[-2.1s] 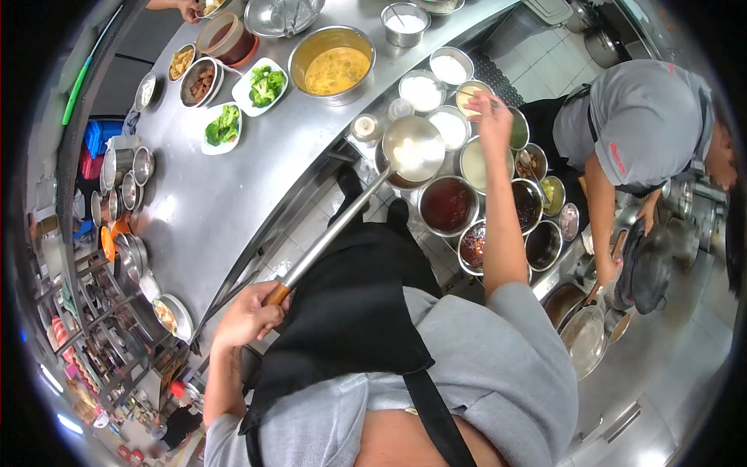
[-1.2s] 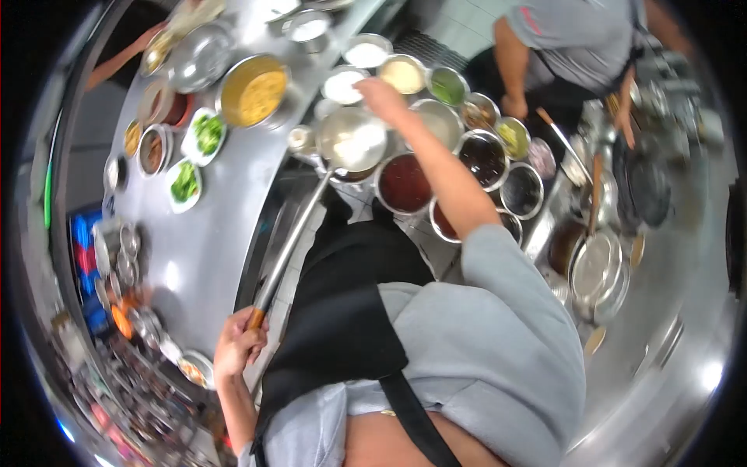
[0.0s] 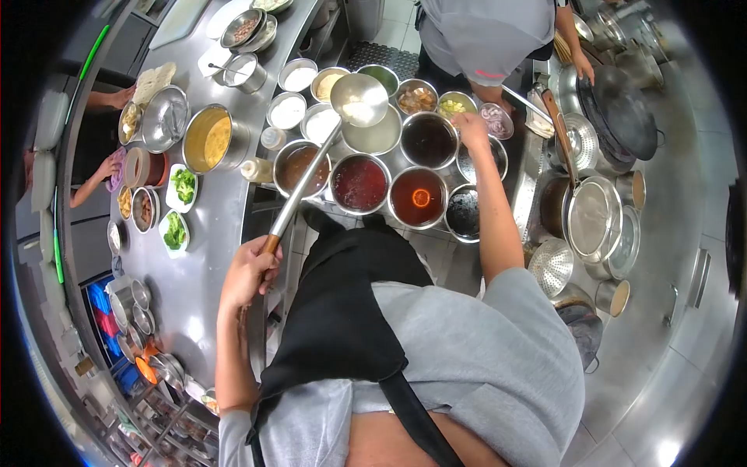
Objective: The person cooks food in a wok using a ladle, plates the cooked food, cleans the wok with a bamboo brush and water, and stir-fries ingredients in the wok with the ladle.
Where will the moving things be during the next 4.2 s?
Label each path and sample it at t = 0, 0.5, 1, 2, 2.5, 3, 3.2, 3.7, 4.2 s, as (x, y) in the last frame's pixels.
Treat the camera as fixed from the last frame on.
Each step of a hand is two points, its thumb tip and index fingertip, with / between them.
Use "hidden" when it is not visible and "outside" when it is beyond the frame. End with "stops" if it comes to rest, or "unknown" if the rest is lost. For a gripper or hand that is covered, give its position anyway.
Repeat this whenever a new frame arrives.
long steel ladle with wooden grip: (323, 153) (364, 150) (357, 161) (388, 157) (352, 140) (377, 162) (455, 210) (542, 396) (524, 389)
left hand: (277, 261)/(277, 258) (301, 254)/(304, 251) (298, 272)/(300, 268) (320, 238)/(324, 234) (293, 227)/(296, 224) (296, 237)/(297, 234) (327, 276)/(331, 271) (387, 413)/(400, 409) (455, 435)/(458, 433)
right hand: (455, 117)/(454, 123) (481, 125)/(481, 131) (468, 119)/(469, 124) (489, 130)/(489, 134) (476, 134)/(470, 141) (469, 140)/(468, 146) (425, 238)/(404, 222) (507, 388)/(511, 387) (490, 394)/(495, 396)

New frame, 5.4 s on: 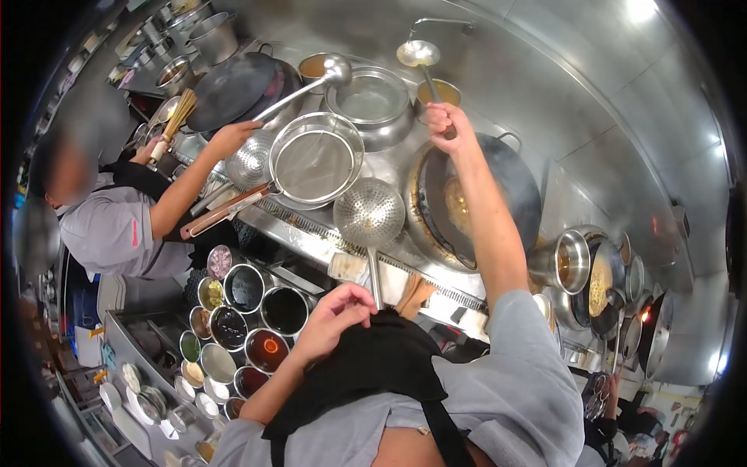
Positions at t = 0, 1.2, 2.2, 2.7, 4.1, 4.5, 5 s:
long steel ladle with wooden grip: (430, 84) (511, 274) (511, 226) (419, 84) (509, 272) (514, 276) (495, 272)
folded orange cloth: (414, 294) (414, 294) (397, 316) (284, 342) (441, 273) (452, 247) (448, 297)
left hand: (365, 309)/(370, 304) (453, 397)/(454, 373) (389, 289)/(419, 289) (275, 335)/(295, 306) (445, 251)/(453, 263) (456, 234)/(456, 235) (458, 292)/(452, 284)
right hand: (434, 105)/(435, 106) (488, 312)/(489, 307) (516, 286)/(519, 273) (432, 98)/(441, 102) (502, 315)/(507, 309) (500, 311)/(499, 307) (483, 304)/(501, 287)

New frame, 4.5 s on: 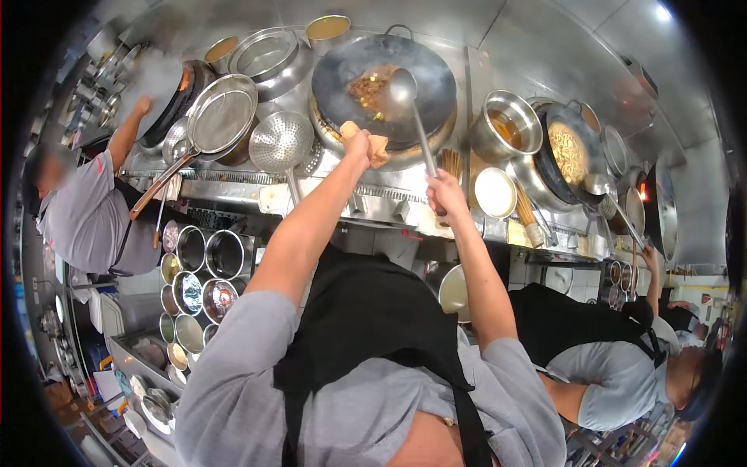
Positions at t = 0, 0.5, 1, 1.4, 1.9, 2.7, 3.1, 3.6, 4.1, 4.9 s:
long steel ladle with wooden grip: (420, 132) (394, 132) (405, 131) (402, 124) (413, 155) (448, 166) (509, 250) (502, 244) (501, 243) (496, 222)
folded orange cloth: (366, 142) (355, 177) (372, 191) (325, 218) (323, 239) (379, 221) (452, 201) (469, 197) (469, 197) (426, 246)
left hand: (365, 128)/(367, 131) (359, 167)/(359, 166) (371, 173)/(385, 172) (330, 201)/(340, 199) (325, 223)/(333, 216) (389, 211)/(390, 208) (462, 199)/(457, 197) (474, 197)/(469, 192) (476, 198)/(469, 190) (439, 238)/(436, 229)
right hand: (425, 179)/(425, 176) (400, 175)/(414, 151) (387, 182)/(388, 168) (411, 165)/(414, 157) (453, 212)/(451, 208) (455, 255)/(453, 247) (494, 293)/(495, 284) (488, 282)/(489, 276) (489, 286)/(486, 281) (494, 273)/(480, 264)

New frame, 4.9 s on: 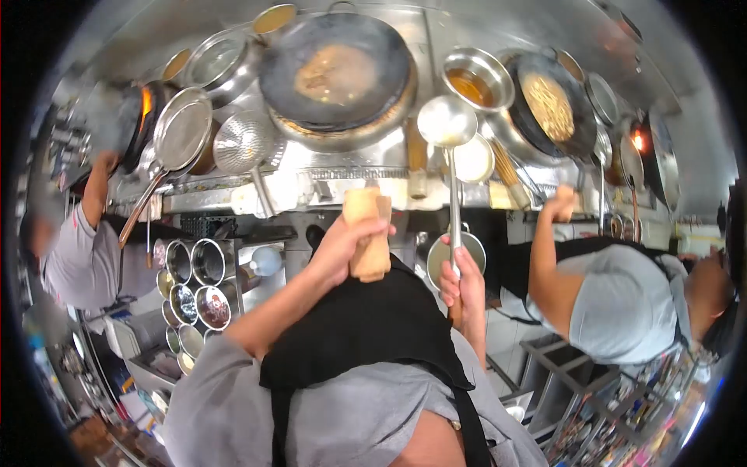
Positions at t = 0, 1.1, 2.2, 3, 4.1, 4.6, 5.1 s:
long steel ladle with wooden grip: (453, 193) (339, 112) (386, 81) (330, 103) (369, 76) (341, 106) (345, 114)
folded orange cloth: (368, 232) (225, 213) (229, 212) (256, 206) (312, 158) (298, 156) (288, 191)
left hand: (384, 221)/(385, 210) (226, 203)/(246, 186) (232, 203)/(247, 189) (261, 196)/(274, 189) (314, 146)/(316, 146) (295, 139)/(310, 143) (290, 182)/(303, 172)
right hand: (461, 249)/(445, 240) (371, 149)/(377, 147) (387, 116)/(398, 111) (370, 140)/(375, 125) (401, 148)/(400, 140) (352, 166)/(351, 161) (366, 178)/(374, 172)

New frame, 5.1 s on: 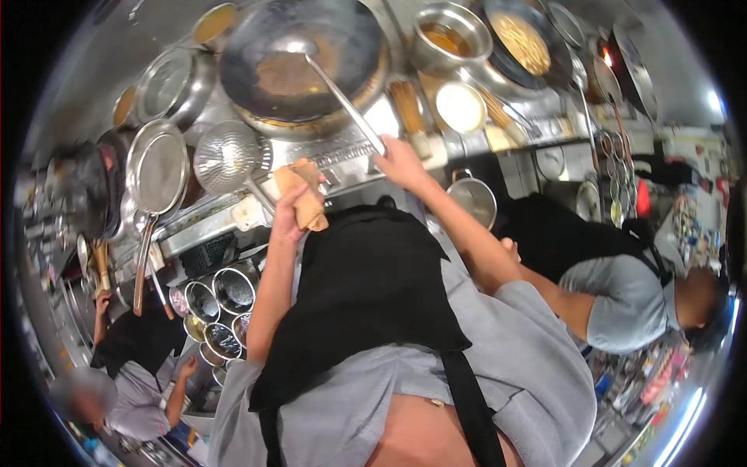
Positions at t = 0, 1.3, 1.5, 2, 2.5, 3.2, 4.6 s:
long steel ladle with wooden grip: (340, 98) (497, 158) (468, 131) (335, 97) (309, 93) (344, 88) (335, 99)
folded orange cloth: (302, 194) (422, 142) (372, 178) (281, 237) (296, 163) (313, 165) (310, 207)
large black wok: (301, 58) (301, 58) (301, 58) (301, 58) (301, 58) (305, 76) (297, 58)
left hand: (304, 185)/(310, 169) (430, 127)/(433, 132) (378, 164)/(388, 165) (278, 223)/(285, 215) (275, 144)/(293, 144) (314, 159)/(317, 156) (297, 190)/(315, 177)
right hand: (378, 157)/(383, 148) (504, 211)/(493, 208) (500, 187)/(481, 185) (375, 133)/(376, 133) (354, 116)/(357, 99) (398, 139)/(396, 117) (380, 198)/(378, 196)

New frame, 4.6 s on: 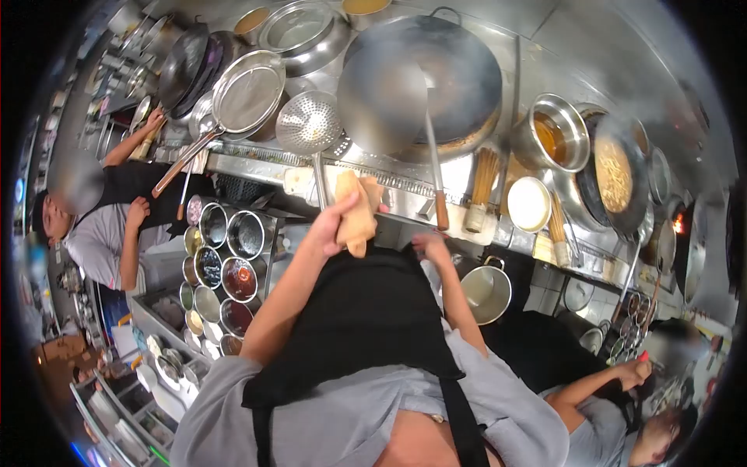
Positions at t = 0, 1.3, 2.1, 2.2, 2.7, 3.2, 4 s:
long steel ladle with wooden grip: (431, 137) (426, 134) (449, 141) (455, 137) (460, 122) (430, 113) (434, 165)
folded orange cloth: (356, 211) (372, 172) (374, 161) (368, 182) (377, 164) (390, 134) (393, 145)
large black wok: (420, 81) (420, 81) (417, 92) (414, 101) (419, 86) (420, 78) (408, 89)
left hand: (355, 191)/(376, 190) (371, 149)/(383, 158) (380, 154)/(384, 155) (375, 173)/(379, 175) (381, 155)/(386, 156) (395, 125)/(398, 128) (396, 129)/(405, 136)
right hand: (417, 241)/(416, 238) (453, 204)/(463, 194) (470, 212)/(477, 204) (468, 210)/(476, 198) (477, 208)/(478, 201) (429, 170)/(431, 166) (493, 248)/(495, 233)

